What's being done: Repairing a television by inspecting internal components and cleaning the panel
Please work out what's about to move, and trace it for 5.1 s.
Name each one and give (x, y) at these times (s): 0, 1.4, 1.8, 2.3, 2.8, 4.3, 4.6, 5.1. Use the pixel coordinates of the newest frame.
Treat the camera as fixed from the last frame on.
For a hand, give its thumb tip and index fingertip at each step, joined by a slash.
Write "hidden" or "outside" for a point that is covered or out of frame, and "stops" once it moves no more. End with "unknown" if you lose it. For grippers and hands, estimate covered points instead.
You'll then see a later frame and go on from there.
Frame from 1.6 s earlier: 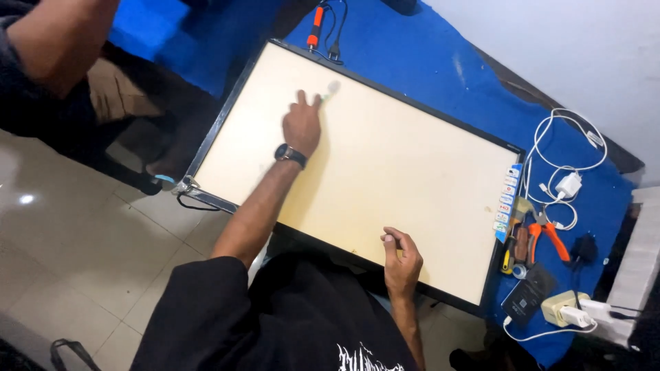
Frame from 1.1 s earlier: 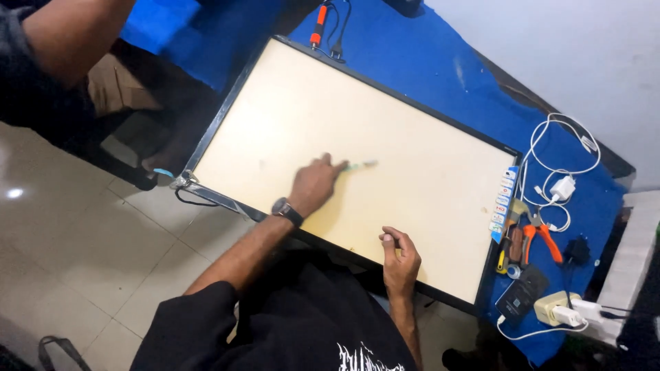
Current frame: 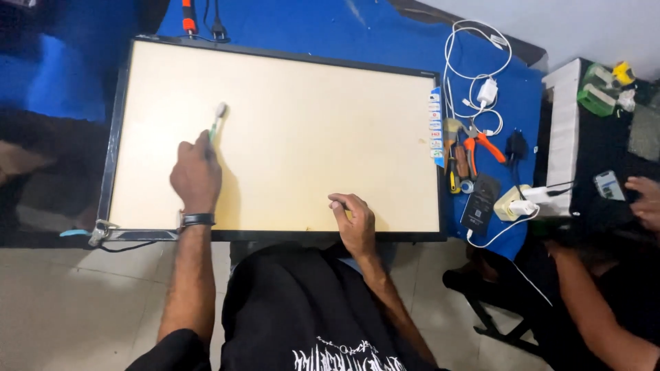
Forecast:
green and white toothbrush: (213, 129) (398, 203) (420, 197) (392, 232) (399, 236) (394, 237) stops
left hand: (215, 154)/(213, 135) (377, 203)/(388, 200) (403, 196)/(411, 191) (377, 235)/(381, 226) (382, 243)/(383, 235) (378, 246)/(379, 237) (378, 247)/(381, 237) (373, 249)/(379, 238)
right hand: (334, 204)/(328, 199) (373, 248)/(369, 257) (367, 252)/(365, 258) (371, 248)/(369, 244) (376, 258)/(373, 253) (374, 253)/(376, 248) (373, 252)/(373, 251) (364, 257)/(361, 259)

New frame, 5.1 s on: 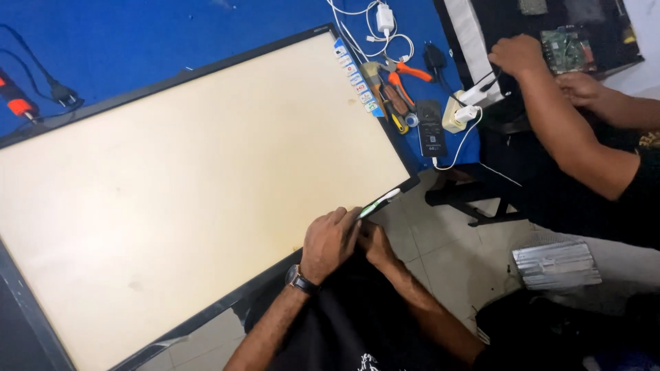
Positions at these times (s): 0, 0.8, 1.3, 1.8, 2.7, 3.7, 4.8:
green and white toothbrush: (370, 207) (355, 197) (356, 161) (324, 153) (309, 165) (339, 139) (341, 101)
left hand: (359, 223)/(359, 210) (339, 219)/(345, 197) (343, 218)/(338, 189) (347, 232)/(348, 197) (345, 229)/(346, 197) (353, 225)/(352, 195) (350, 225)/(351, 192)
right hand: (351, 229)/(350, 231) (339, 212)/(335, 218) (347, 174)/(343, 176) (334, 162)/(338, 168) (328, 172)/(334, 173) (344, 149)/(349, 151) (340, 125)/(344, 126)

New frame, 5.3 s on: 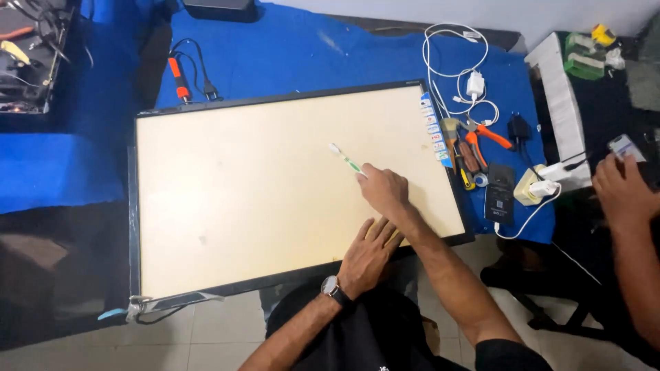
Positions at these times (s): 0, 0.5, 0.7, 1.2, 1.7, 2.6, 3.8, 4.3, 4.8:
green and white toothbrush: (353, 166) (355, 157) (348, 172) (365, 179) (365, 175) (308, 203) (399, 215) stops
left hand: (387, 262)/(401, 235) (387, 267)/(401, 237) (387, 266)/(400, 236) (386, 268)/(401, 236) (389, 256)/(401, 233) (393, 244)/(395, 237) (380, 263)/(379, 240) (348, 246)/(347, 214) unknown
right hand: (365, 175)/(369, 176) (357, 167)/(362, 170) (356, 181)/(360, 183) (374, 187)/(376, 189) (370, 187)/(374, 187) (317, 211)/(326, 210) (404, 228)/(408, 232) (417, 227)/(418, 235) (407, 229)/(411, 229)

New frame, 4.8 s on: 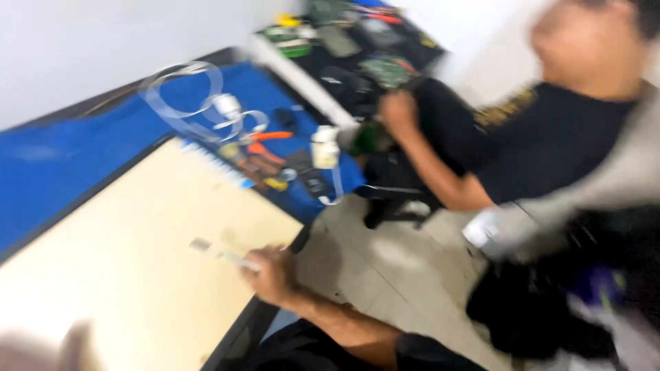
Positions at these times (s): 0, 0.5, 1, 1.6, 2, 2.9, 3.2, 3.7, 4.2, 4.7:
green and white toothbrush: (233, 259) (235, 259) (230, 260) (236, 266) (227, 278) (229, 272) stops
right hand: (245, 267)/(248, 264) (235, 271)/(247, 273) (233, 271)/(244, 273) (235, 278)/(246, 283) (233, 286)/(244, 288) (231, 285)/(244, 286) stops

